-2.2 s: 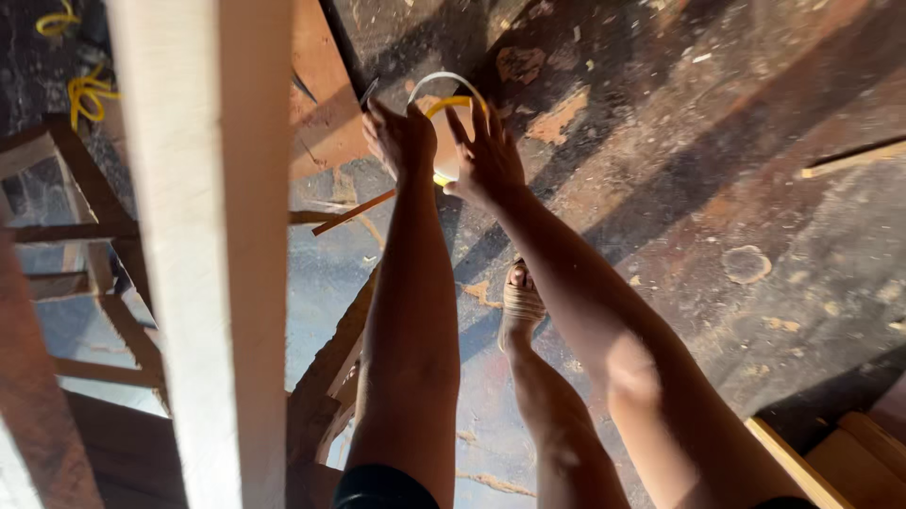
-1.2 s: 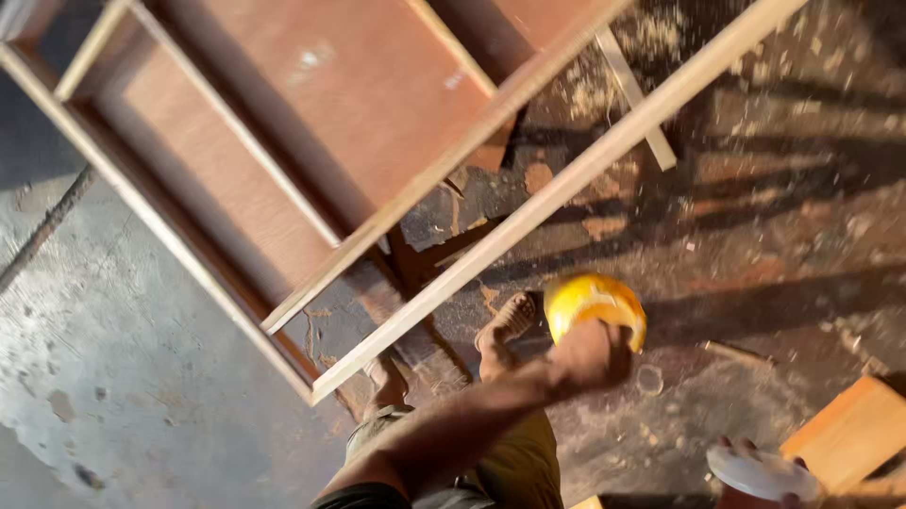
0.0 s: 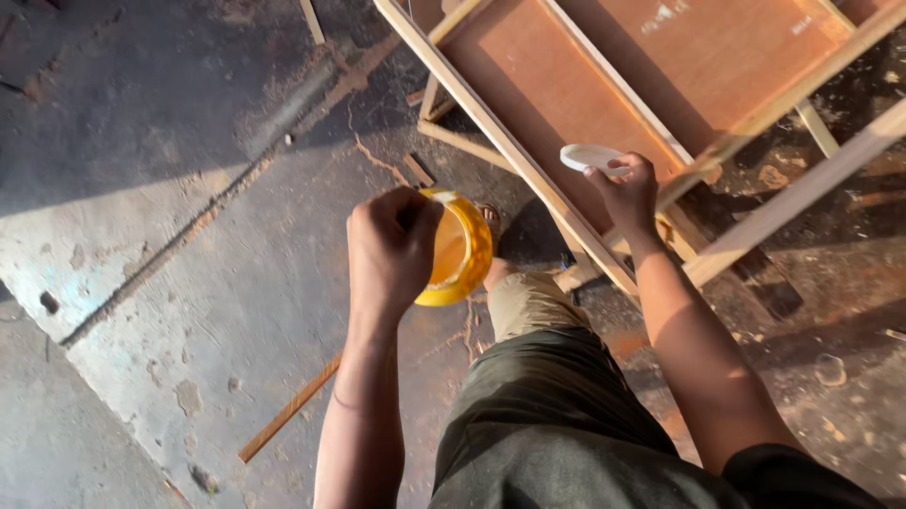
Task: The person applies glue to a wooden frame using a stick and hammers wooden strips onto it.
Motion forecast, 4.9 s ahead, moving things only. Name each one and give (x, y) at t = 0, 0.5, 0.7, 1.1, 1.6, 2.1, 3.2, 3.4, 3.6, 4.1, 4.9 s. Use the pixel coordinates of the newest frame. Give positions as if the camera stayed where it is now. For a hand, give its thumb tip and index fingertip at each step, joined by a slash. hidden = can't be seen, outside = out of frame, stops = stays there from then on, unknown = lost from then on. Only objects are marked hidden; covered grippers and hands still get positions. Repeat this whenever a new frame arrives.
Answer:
yellow glue jar with white handle: (444, 247) outside outside outside outside outside outside outside outside outside outside
round white lid: (596, 160) (533, 128) (523, 101) (526, 90) stops
thin wooden glue stick: (326, 375) (198, 8) outside outside outside outside outside outside outside outside outside
left hand: (437, 204)/(429, 208) outside outside outside outside outside outside outside outside outside outside
right hand: (593, 170)/(614, 164) (553, 129)/(566, 124) (550, 88)/(562, 89) outside outside outside outside outside outside outside outside

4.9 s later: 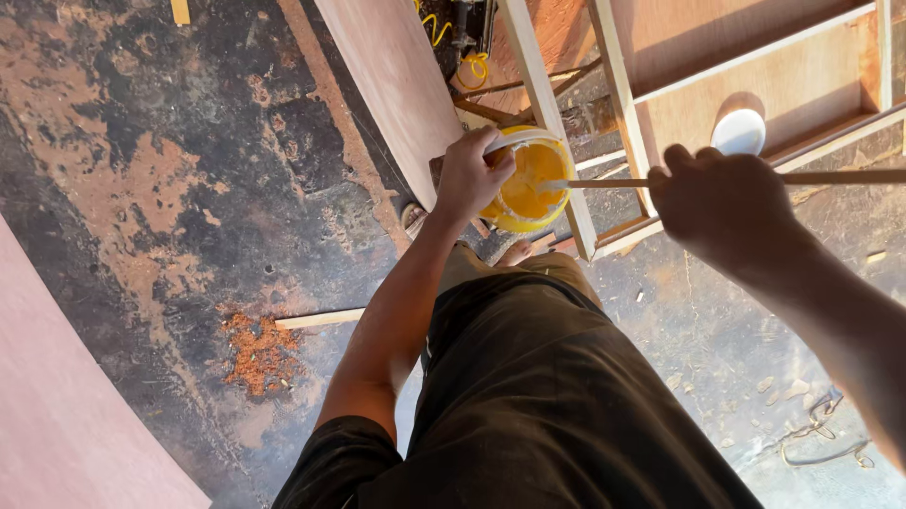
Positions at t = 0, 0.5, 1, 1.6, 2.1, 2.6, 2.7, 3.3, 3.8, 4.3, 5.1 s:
yellow glue jar with white handle: (525, 180) (528, 176) (531, 178) (528, 174) (528, 170) (530, 171) (532, 169) (505, 174) stops
thin wooden glue stick: (729, 180) (741, 177) (800, 149) (762, 161) (797, 170) (738, 180) (709, 189) (824, 88) (820, 74) (821, 91) (795, 112)
left hand: (511, 153)/(496, 145) (508, 149)/(497, 137) (505, 148)/(501, 147) (507, 145)/(501, 140) (499, 144)/(499, 141) (504, 145)/(501, 137) (501, 145)/(497, 135) (466, 146)/(465, 145) (467, 147)/(460, 148) (465, 148)/(460, 148) (463, 158)/(464, 152)
right hand: (677, 192)/(676, 182) (708, 183)/(690, 182) (736, 170)/(737, 166) (751, 179)/(725, 166) (733, 182)/(720, 171) (707, 176)/(690, 174) (697, 188)/(683, 181) (823, 101)/(819, 90) (818, 89)/(819, 82) (822, 100)/(818, 94) (799, 88)/(785, 108)

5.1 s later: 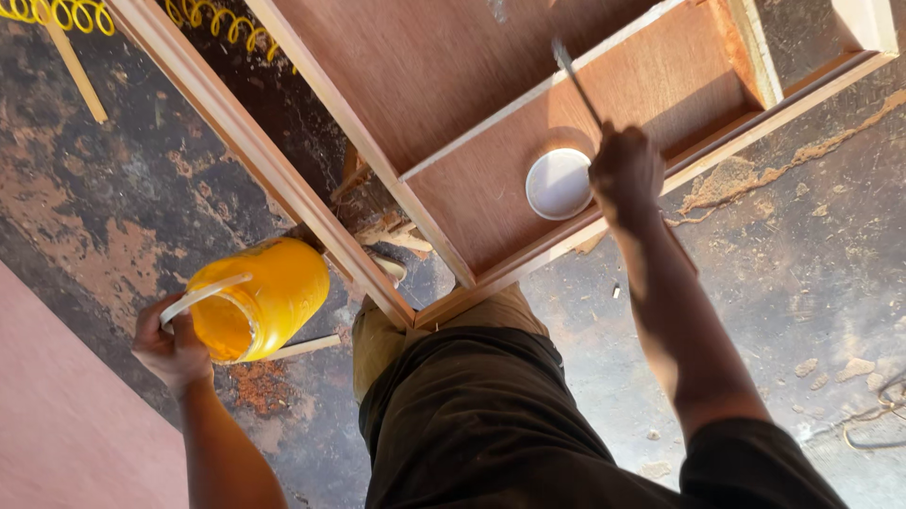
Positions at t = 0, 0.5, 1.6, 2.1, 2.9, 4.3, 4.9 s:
yellow glue jar with white handle: (256, 300) (256, 300) (257, 297) (253, 299) (239, 306) (239, 292) (247, 295)
thin wooden glue stick: (617, 148) (563, 186) (546, 187) (500, 218) (493, 215) (401, 271) (528, 203)
left hand: (180, 308)/(185, 298) (178, 306)/(183, 296) (176, 301)/(181, 293) (177, 303)/(182, 292) (179, 299)/(181, 289) (190, 270)/(191, 263) (192, 274)/(194, 262)
right hand: (611, 120)/(610, 141) (578, 189)/(570, 179) (562, 182)/(557, 181) (503, 233)/(500, 213) (503, 214)/(500, 206) (387, 275)/(391, 269) (528, 205)/(527, 196)

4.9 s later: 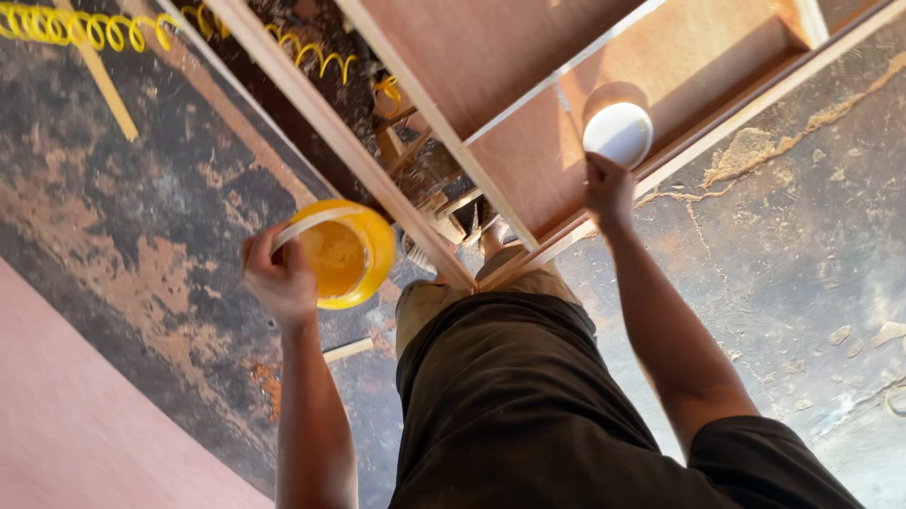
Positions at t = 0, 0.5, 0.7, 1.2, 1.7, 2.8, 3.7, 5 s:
yellow glue jar with white handle: (340, 254) (344, 259) (339, 274) (362, 269) (402, 201) (385, 168) (362, 190) (417, 412)
thin wooden glue stick: (587, 160) (566, 168) (564, 173) (558, 168) (582, 153) (390, 178) (675, 222) (659, 151)
left hand: (291, 234)/(291, 223) (277, 234)/(285, 245) (292, 272)/(298, 290) (302, 299)/(317, 305) (371, 199)/(384, 211) (337, 188)/(345, 190) (326, 216)/(320, 230) outside
right hand: (589, 161)/(585, 153) (568, 168)/(563, 162) (563, 170)/(559, 164) (554, 172)/(551, 163) (580, 163)/(575, 158) (433, 166)/(443, 169) (647, 219)/(635, 216) (646, 162)/(633, 176)

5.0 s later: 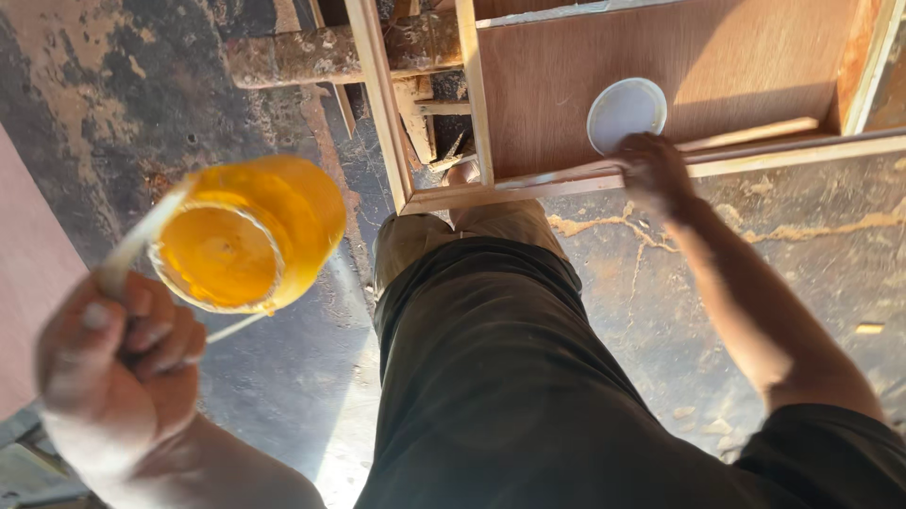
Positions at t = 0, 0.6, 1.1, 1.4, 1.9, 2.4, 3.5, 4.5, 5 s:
yellow glue jar with white handle: (248, 233) (456, 359) (598, 307) (666, 292) (703, 272) (721, 257) (745, 244) (740, 243) (748, 235)
thin wooden glue stick: (651, 153) (733, 158) (733, 143) (815, 139) (894, 138) outside outside outside outside
left hand: (101, 314)/(147, 323) (428, 386)/(431, 394) (610, 317)/(609, 337) (668, 293)/(673, 310) (701, 272)/(717, 278) (712, 258)/(732, 264) (741, 250)/(759, 253) stops
right hand: (634, 158)/(615, 164) (706, 157)/(698, 159) (717, 140)/(709, 130) (795, 138)/(777, 130) (881, 132)/(853, 131) (880, 111)/(864, 111) outside/(896, 89) outside (905, 128)/(905, 123)

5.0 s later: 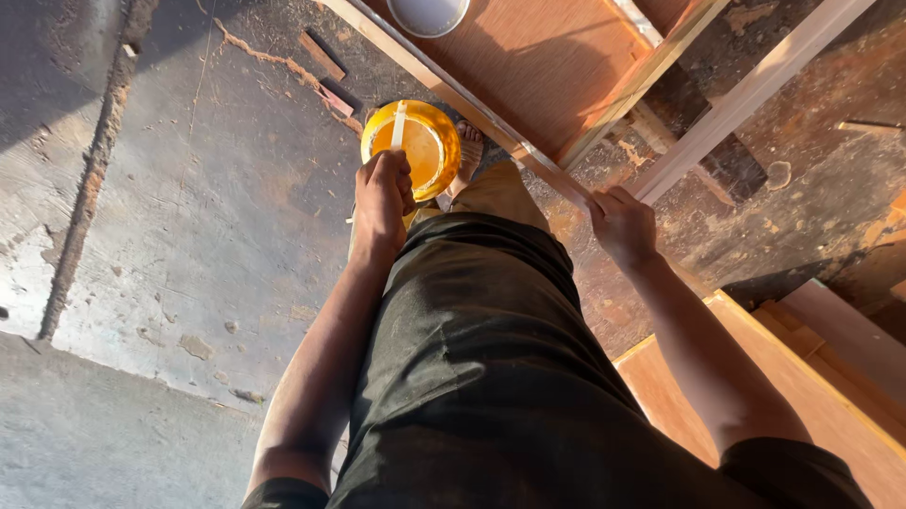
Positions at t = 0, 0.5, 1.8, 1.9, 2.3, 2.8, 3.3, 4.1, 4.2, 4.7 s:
yellow glue jar with white handle: (411, 150) (402, 142) (493, 250) (486, 254) (468, 247) (475, 248) (490, 245) (496, 238) (499, 237) (518, 227)
thin wooden glue stick: (597, 206) (635, 199) (703, 140) (673, 149) (648, 187) (661, 124) (630, 194) (675, 140) (708, 107) (690, 111)
left hand: (395, 157)/(402, 177) (387, 156)/(391, 173) (465, 259)/(472, 269) (469, 257)/(475, 270) (466, 247)/(469, 259) (468, 251)/(473, 263) (477, 252)/(483, 264) (480, 249)/(486, 260) (482, 249)/(488, 261) (488, 243)/(490, 262)
right hand: (581, 199)/(584, 198) (617, 190)/(618, 185) (698, 152)/(700, 140) (681, 160)/(680, 155) (663, 190)/(654, 179) (669, 140)/(664, 123) (639, 192)/(631, 178) (685, 140)/(680, 138) (705, 130)/(702, 121) (666, 140)/(663, 146)

